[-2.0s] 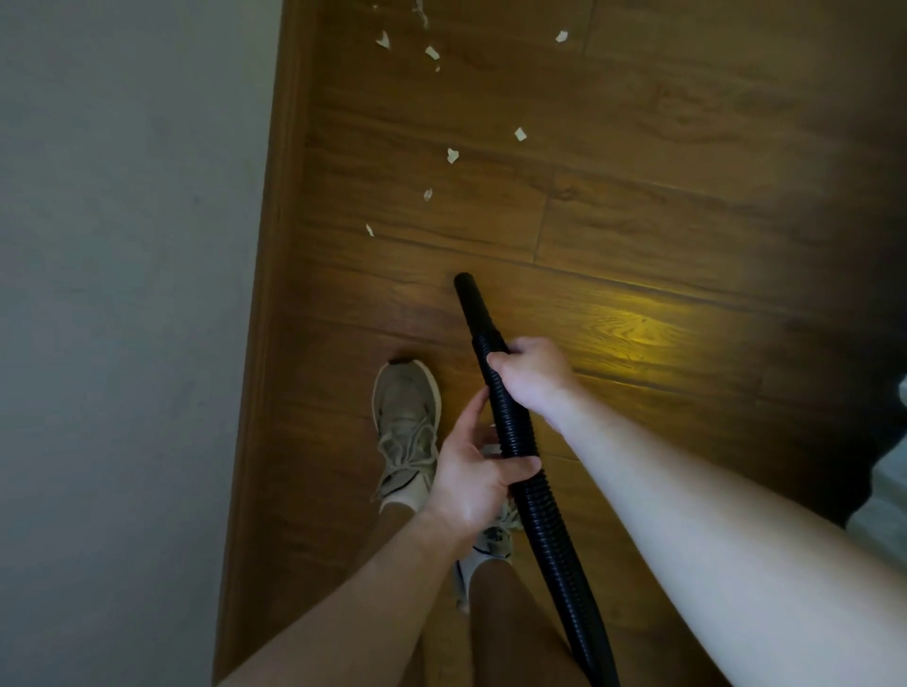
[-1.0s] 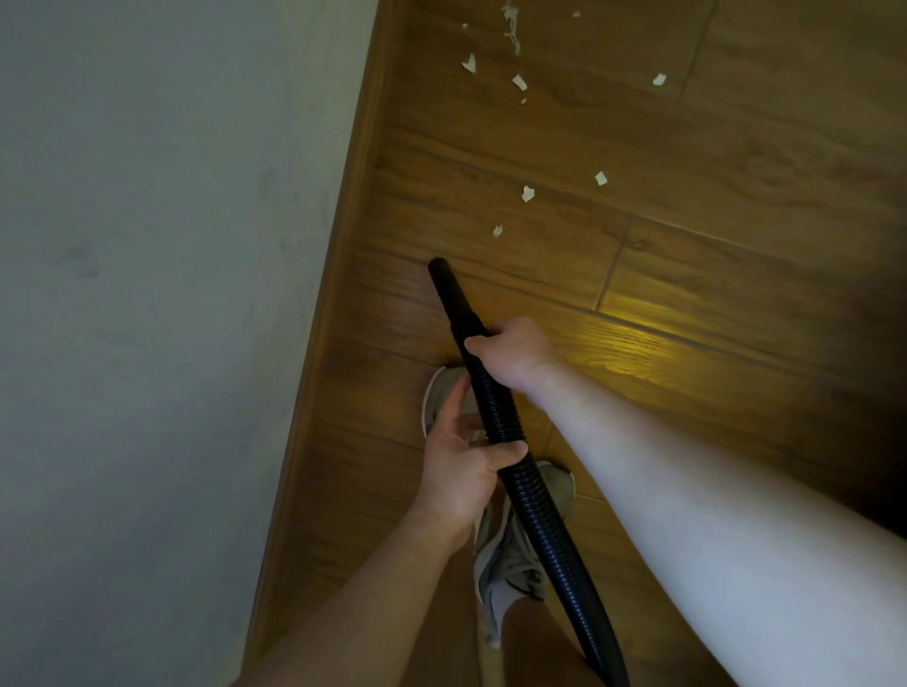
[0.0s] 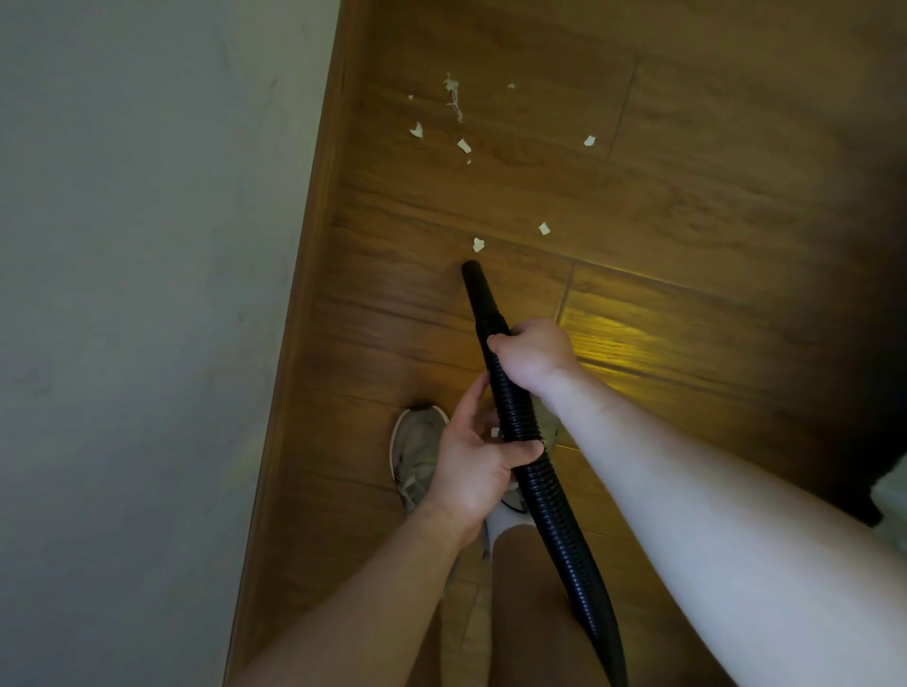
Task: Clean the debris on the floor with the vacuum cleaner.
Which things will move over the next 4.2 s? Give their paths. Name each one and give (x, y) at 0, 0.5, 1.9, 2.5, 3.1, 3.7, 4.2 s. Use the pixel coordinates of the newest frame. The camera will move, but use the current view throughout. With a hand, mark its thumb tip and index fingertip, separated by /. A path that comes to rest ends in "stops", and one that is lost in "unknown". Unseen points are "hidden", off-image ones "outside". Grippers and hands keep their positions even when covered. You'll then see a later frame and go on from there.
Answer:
black ribbed vacuum hose: (540, 489) (566, 454) (604, 419) (573, 333) (597, 291) (586, 245) (561, 236)
left hand: (540, 453)/(498, 371) (570, 414)/(522, 342) (617, 396)/(575, 315) (576, 289)/(532, 224) (593, 243)/(534, 191) (582, 195)/(516, 153) (549, 185)/(487, 147)
right hand: (492, 335)/(495, 348) (515, 304)/(518, 318) (575, 281)/(569, 295) (521, 192)/(519, 207) (516, 162)/(516, 182) (501, 120)/(505, 138) (469, 114)/(474, 131)

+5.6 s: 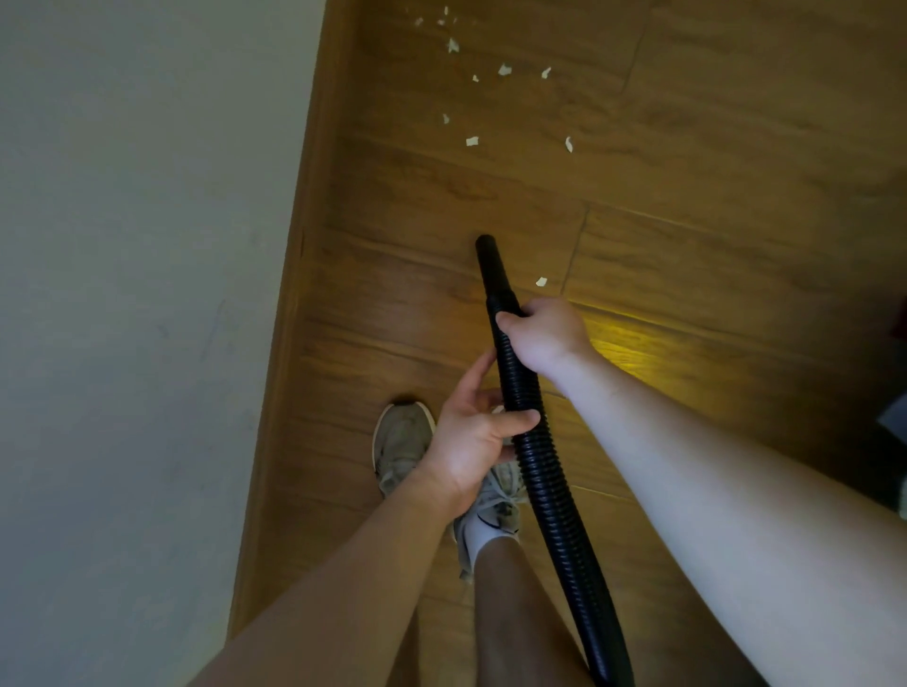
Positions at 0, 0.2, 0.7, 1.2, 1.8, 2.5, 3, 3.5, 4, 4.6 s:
black ribbed vacuum hose: (541, 465) (558, 483) (573, 509) (597, 495) (601, 416) (590, 324) (625, 264) (637, 227) (635, 230) (617, 259)
left hand: (541, 421)/(504, 351) (564, 440)/(527, 367) (593, 474)/(555, 398) (623, 466)/(582, 383) (619, 394)/(591, 305) (612, 288)/(585, 206) (636, 214)/(597, 144) (645, 176)/(604, 97) (646, 176)/(573, 144) (620, 206)/(557, 173)
right hand: (500, 310)/(505, 325) (521, 329)/(522, 343) (554, 356)/(553, 366) (577, 340)/(576, 351) (594, 262)/(594, 276) (584, 175)/(585, 202) (586, 107)/(592, 131) (568, 91)/(575, 118) (548, 115)/(560, 131) (523, 152)/(531, 170)

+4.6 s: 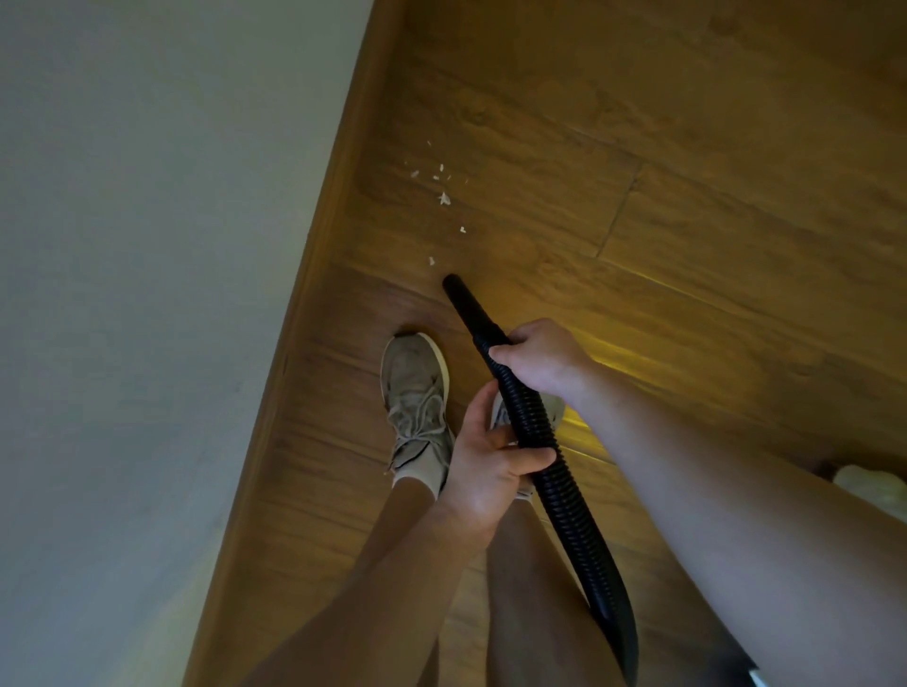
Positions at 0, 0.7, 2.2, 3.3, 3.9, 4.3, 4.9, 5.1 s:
black ribbed vacuum hose: (553, 484) (542, 466) (560, 421) (533, 398) (522, 365) (516, 347) (485, 334) (480, 329)
left hand: (555, 460)/(515, 384) (541, 443)/(510, 363) (558, 392)/(521, 312) (530, 368)/(489, 296) (518, 331)/(485, 259) (509, 308)/(471, 238) (475, 294)/(438, 226) (467, 286)/(432, 218)
right hand: (490, 348)/(496, 362) (490, 319)/(495, 324) (504, 276)/(511, 295) (477, 253)/(482, 271) (470, 225)/(478, 249) (458, 204)/(466, 226) (422, 189)/(430, 205) (414, 184)/(421, 201)

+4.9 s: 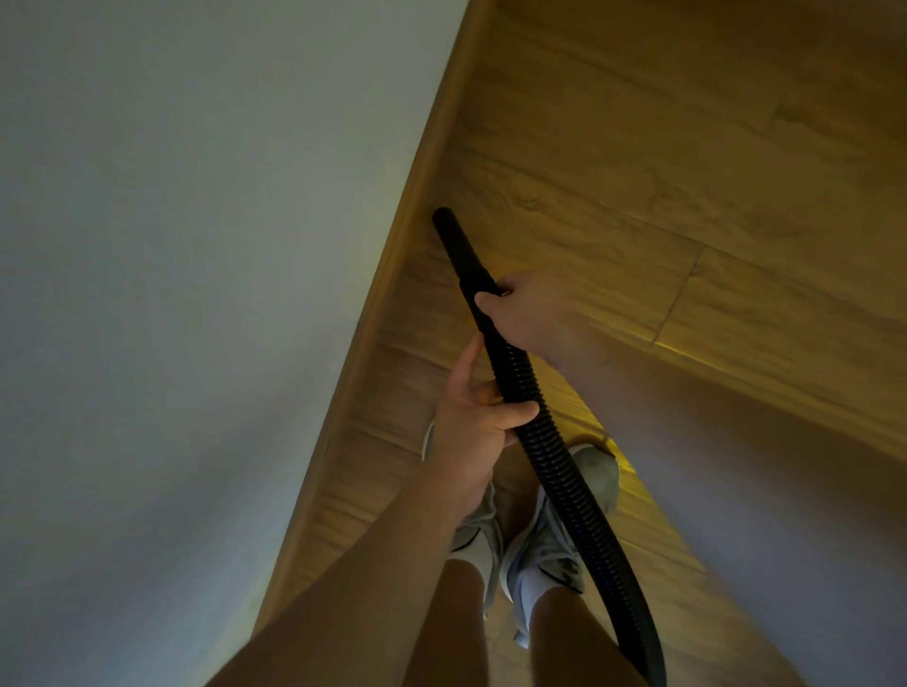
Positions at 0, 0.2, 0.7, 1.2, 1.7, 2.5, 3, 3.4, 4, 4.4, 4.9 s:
black ribbed vacuum hose: (544, 448) (539, 443) (549, 484) (559, 570) (553, 615) outside outside outside outside outside outside
left hand: (535, 409)/(495, 331) (526, 401)/(490, 324) (532, 432)/(496, 358) (535, 507)/(494, 427) (540, 583)/(495, 510) outside/(409, 639) outside outside outside outside outside
right hand: (478, 289)/(485, 304) (469, 284)/(476, 301) (480, 316)/(489, 324) (486, 386)/(491, 382) (475, 475)/(479, 460) (396, 599)/(406, 566) (336, 672)/(345, 650) outside/(329, 677) outside outside outside

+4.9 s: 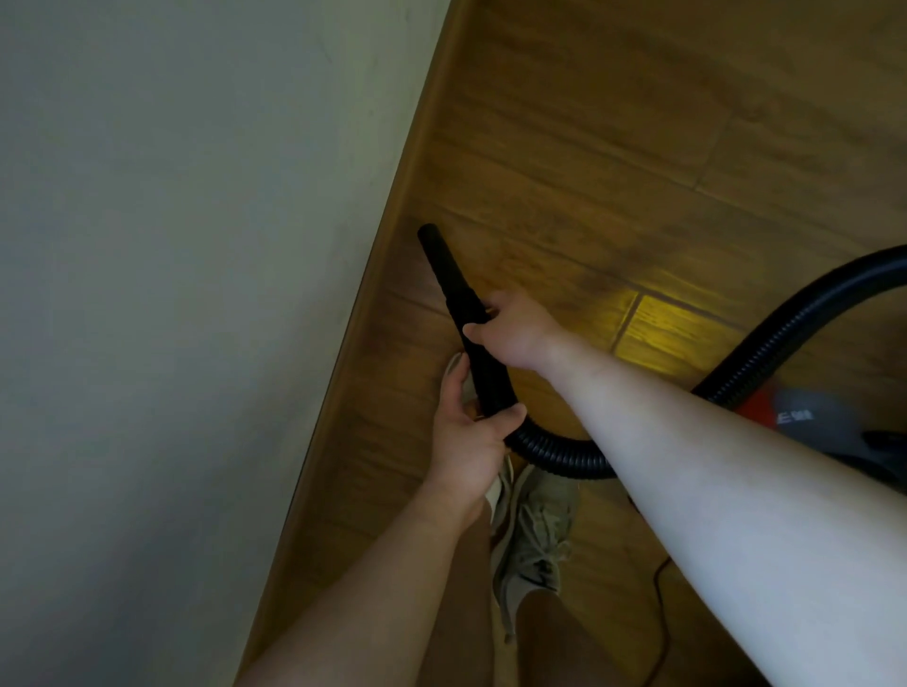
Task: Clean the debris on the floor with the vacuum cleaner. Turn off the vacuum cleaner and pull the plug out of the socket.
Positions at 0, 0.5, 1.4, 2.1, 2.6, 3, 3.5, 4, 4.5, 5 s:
black ribbed vacuum hose: (574, 458) (585, 486) (667, 432) (661, 447) (655, 450) (663, 461) (658, 453) (654, 443) (618, 407) (605, 400)
left hand: (519, 411)/(473, 352) (526, 462)/(486, 398) (532, 483)/(500, 412) (554, 497)/(527, 427) (561, 495)/(536, 426) (566, 504)/(547, 435) (564, 500)/(538, 430) (562, 494)/(521, 424) (535, 456)/(487, 416) (531, 449)/(470, 410)
right hand: (466, 322)/(468, 307) (479, 360)/(488, 335) (689, 532)/(719, 505) (719, 556)/(764, 563) (714, 543)/(763, 563) (708, 539)/(759, 560) (718, 545)/(765, 565) (712, 544)/(762, 564) (711, 543)/(759, 564) (710, 545)/(754, 565)

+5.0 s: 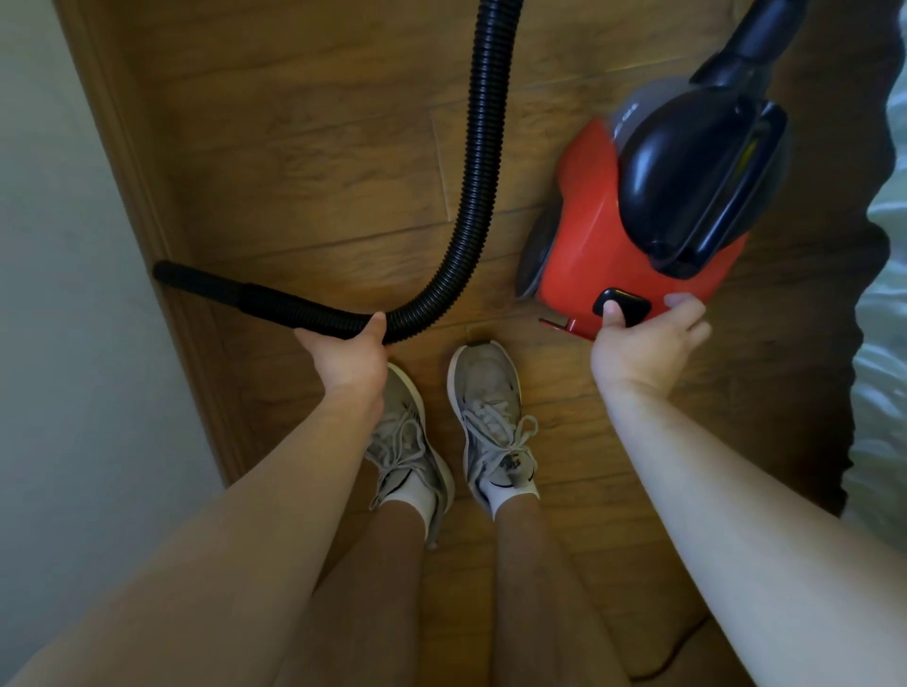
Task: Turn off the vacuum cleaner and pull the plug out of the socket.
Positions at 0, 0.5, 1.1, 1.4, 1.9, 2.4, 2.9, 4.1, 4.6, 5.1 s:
black ribbed vacuum hose: (468, 244) (460, 238) outside stops
left hand: (379, 318)/(308, 319) (378, 308)/(316, 313) (354, 308)/(276, 310) (314, 285)/(273, 264) (304, 222)/(262, 135) unknown
right hand: (610, 304)/(668, 297) (590, 330)/(636, 309) (536, 294)/(559, 250) (527, 269)/(550, 223) (550, 221)/(575, 156) unknown

